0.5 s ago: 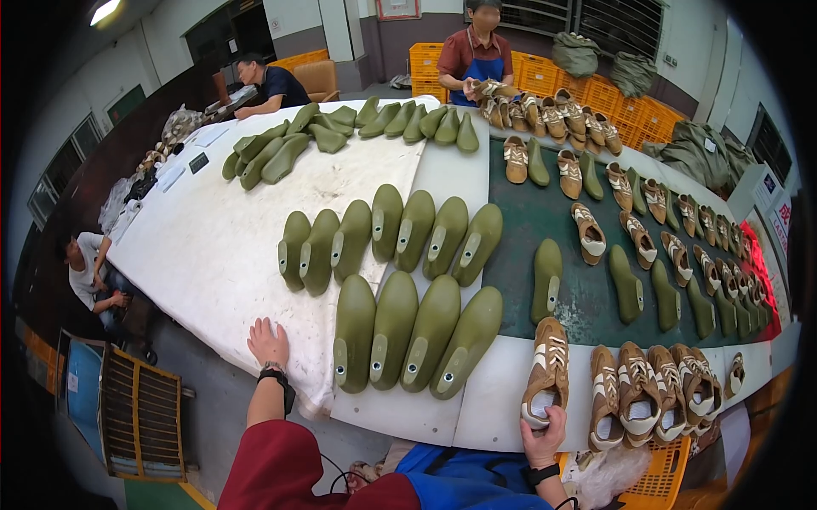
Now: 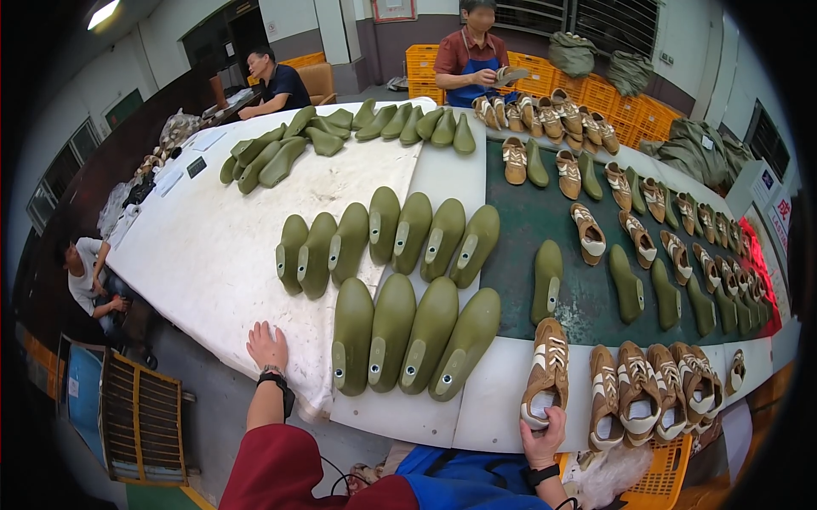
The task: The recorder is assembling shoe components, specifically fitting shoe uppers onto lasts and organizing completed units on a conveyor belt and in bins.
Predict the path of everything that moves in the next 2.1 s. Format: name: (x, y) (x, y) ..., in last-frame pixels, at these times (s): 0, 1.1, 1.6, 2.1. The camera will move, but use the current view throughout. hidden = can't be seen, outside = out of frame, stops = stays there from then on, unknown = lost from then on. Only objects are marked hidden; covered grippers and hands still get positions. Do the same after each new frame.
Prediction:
brown sneaker upper with white stripes: (605, 397) (605, 397) (608, 385) (549, 383)

